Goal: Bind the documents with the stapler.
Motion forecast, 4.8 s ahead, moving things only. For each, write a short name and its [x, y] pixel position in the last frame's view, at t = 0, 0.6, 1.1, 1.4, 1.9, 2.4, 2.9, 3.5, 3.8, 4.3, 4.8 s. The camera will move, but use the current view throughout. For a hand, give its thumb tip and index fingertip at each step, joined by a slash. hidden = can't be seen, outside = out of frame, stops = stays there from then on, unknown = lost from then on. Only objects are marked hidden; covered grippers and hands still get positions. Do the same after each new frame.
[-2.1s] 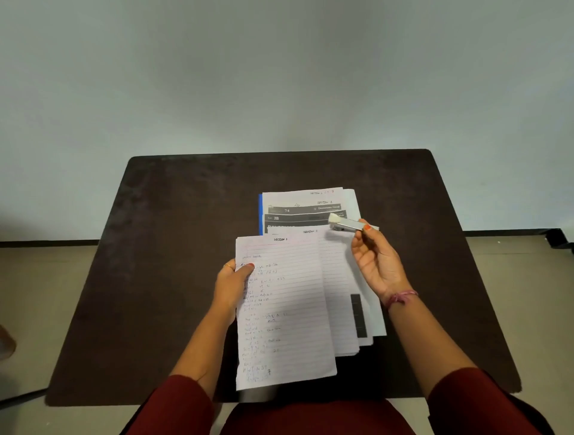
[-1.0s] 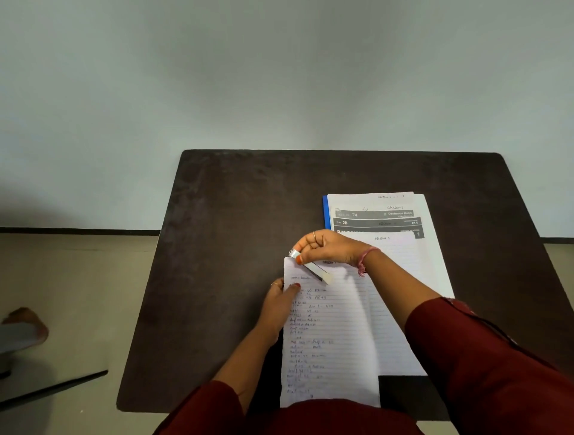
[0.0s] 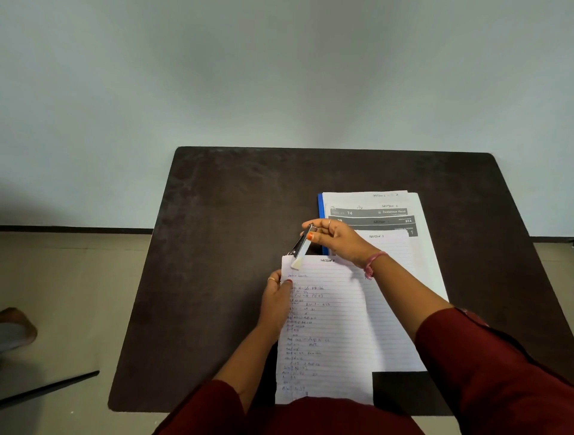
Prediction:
small silver and white stapler: [302, 247] [295, 251] [294, 249] [294, 251] [292, 250] [291, 252] [293, 249] [360, 239] [421, 271] [490, 293] [494, 292]
lined sheets with blue handwriting: [324, 330] [324, 329] [324, 329] [324, 330] [325, 330] [325, 332] [324, 331] [320, 331] [318, 329] [342, 303] [367, 302]
left hand: [289, 278]/[292, 271] [299, 279]/[285, 269] [297, 267]/[296, 266] [298, 270]/[299, 270] [297, 270]/[300, 272] [295, 271]/[296, 273] [301, 284]/[287, 279] [285, 319]/[287, 321] [285, 313]/[286, 312] [313, 300]/[315, 297] [340, 300]/[342, 296]
right hand: [311, 234]/[303, 226] [297, 236]/[292, 233] [295, 236]/[290, 233] [292, 246]/[292, 240] [288, 264]/[290, 256] [287, 265]/[294, 254] [290, 264]/[293, 251] [347, 246]/[355, 234] [420, 272]/[424, 270] [482, 298]/[492, 295] [482, 296]/[502, 293]

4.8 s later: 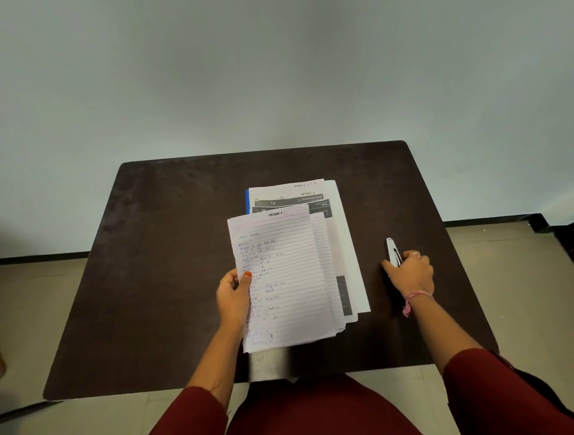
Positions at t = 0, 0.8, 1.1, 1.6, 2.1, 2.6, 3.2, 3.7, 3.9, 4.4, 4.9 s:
lined sheets with blue handwriting: [281, 276] [307, 260] [318, 255] [320, 250] [293, 242] [287, 241] [339, 210] [346, 210] stops
blue-spined folder with printed sheets: [300, 202] [300, 202] [300, 202] [271, 210] [246, 208] [238, 208] [253, 206] stops
left hand: [248, 274]/[250, 270] [272, 258]/[273, 256] [255, 257]/[250, 250] [262, 258]/[253, 264] [233, 247]/[229, 257] [215, 243]/[220, 262] [217, 238]/[198, 242] [244, 236]/[231, 237] [246, 237]/[233, 237] [234, 245]/[216, 236] [239, 283]/[219, 240]
right hand: [386, 261]/[406, 256] [330, 251]/[327, 255] [334, 243]/[333, 252] [339, 240]/[336, 246] [313, 235]/[309, 237] [305, 233]/[306, 238] [354, 205]/[356, 207] [362, 201]/[366, 201] [366, 204]/[377, 202] [310, 196]/[321, 184] [248, 227]/[250, 210]

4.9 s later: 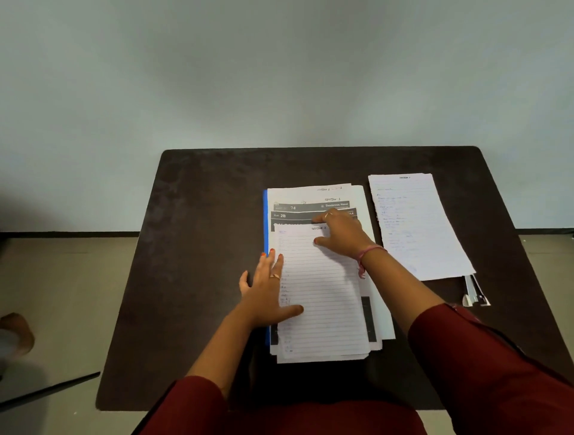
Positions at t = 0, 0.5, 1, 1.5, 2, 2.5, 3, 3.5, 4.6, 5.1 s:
lined sheets with mostly blank top page: [319, 291] [319, 291] [319, 291] [319, 292] [320, 292] [319, 294] [325, 312] [326, 315] [337, 323] [335, 321]
left hand: [305, 304]/[280, 251] [287, 314]/[274, 254] [287, 314]/[273, 256] [286, 316]/[271, 256] [287, 316]/[270, 256] [286, 315]/[270, 256] [296, 267]/[297, 265] [290, 272]/[293, 268] [290, 270]/[277, 244] [308, 287]/[293, 248]
right hand: [312, 240]/[313, 219] [287, 237]/[288, 219] [287, 241]/[292, 224] [287, 240]/[290, 226] [286, 243]/[284, 227] [289, 241]/[291, 240] [304, 259]/[303, 249] [363, 241]/[366, 237] [358, 256]/[359, 253] [370, 300]/[372, 293]

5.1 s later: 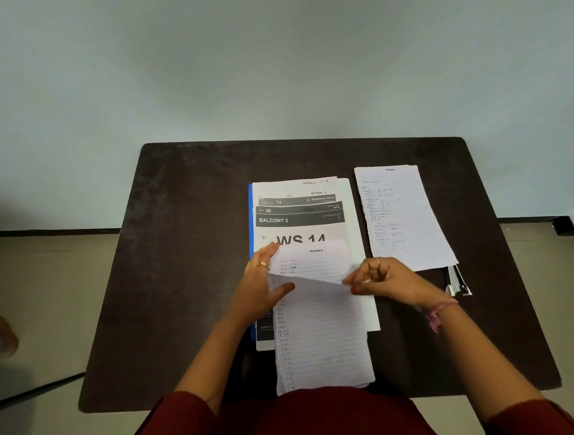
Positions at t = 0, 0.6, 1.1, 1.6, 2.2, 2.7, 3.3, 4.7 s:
left hand: [293, 282]/[278, 243] [289, 297]/[296, 291] [290, 294]/[292, 288] [292, 306]/[297, 291] [292, 296]/[290, 291] [291, 296]/[293, 293] [293, 302]/[295, 300] [285, 279]/[285, 271]
right hand: [354, 294]/[356, 287] [337, 252]/[332, 242] [340, 262]/[338, 262] [337, 254]/[334, 237] [339, 249]/[335, 248] [342, 253]/[338, 250] [340, 269]/[339, 267] [340, 278]/[341, 264]

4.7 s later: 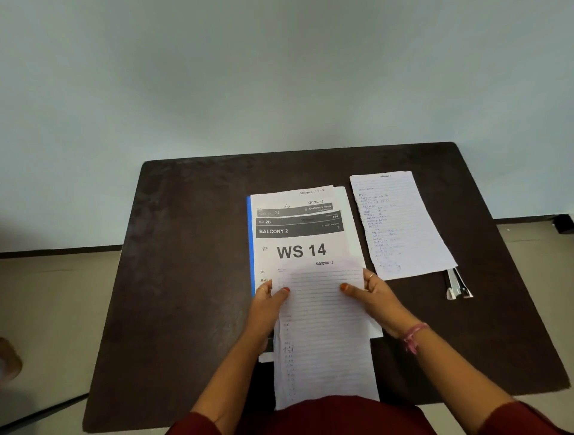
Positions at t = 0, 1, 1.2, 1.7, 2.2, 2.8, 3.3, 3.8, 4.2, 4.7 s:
small silver and white stapler: [457, 283] [457, 283] [457, 283] [457, 283] [457, 283] [457, 283] [457, 280] [443, 275] [342, 245] [316, 235]
lined sheets with mostly blank top page: [323, 330] [310, 329] [307, 328] [302, 316] [341, 314] [343, 312] stops
left hand: [286, 288]/[285, 281] [270, 281]/[279, 267] [258, 255]/[274, 247] [251, 254]/[261, 254] [297, 279]/[301, 275] [304, 278]/[308, 276] [307, 263]/[298, 264] [305, 270]/[304, 266] [303, 269]/[303, 268] [304, 258]/[302, 262]
right hand: [340, 286]/[341, 272] [336, 312]/[330, 293] [332, 310]/[327, 291] [333, 329]/[329, 304] [367, 325]/[366, 310] [429, 296]/[430, 290] [451, 280]/[461, 289] [450, 273]/[429, 268] [338, 255]/[341, 239] [313, 245]/[309, 233]

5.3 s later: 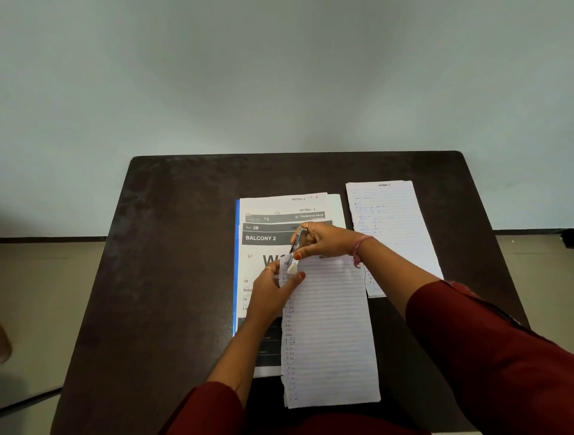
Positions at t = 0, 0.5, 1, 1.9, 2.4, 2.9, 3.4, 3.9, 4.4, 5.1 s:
small silver and white stapler: [297, 249] [294, 248] [302, 246] [461, 328] [461, 338] [463, 343] stops
lined sheets with mostly blank top page: [328, 326] [332, 328] [332, 325] [332, 329] [336, 330] [350, 305] [399, 254] [395, 236] stops
left hand: [301, 271]/[289, 263] [295, 265]/[287, 267] [293, 285]/[285, 274] [292, 309]/[291, 293] [296, 298]/[296, 291] [306, 279]/[308, 273] [366, 277]/[365, 263] [365, 257]/[361, 243] [360, 253]/[355, 237] [250, 290]/[237, 272]
right hand: [292, 253]/[296, 243] [292, 254]/[296, 242] [298, 253]/[298, 237] [451, 327]/[470, 320] [450, 342]/[469, 330] [390, 324]/[390, 304] [434, 271]/[430, 264] [430, 249]/[427, 243] [412, 243]/[418, 230] [290, 257]/[297, 232]

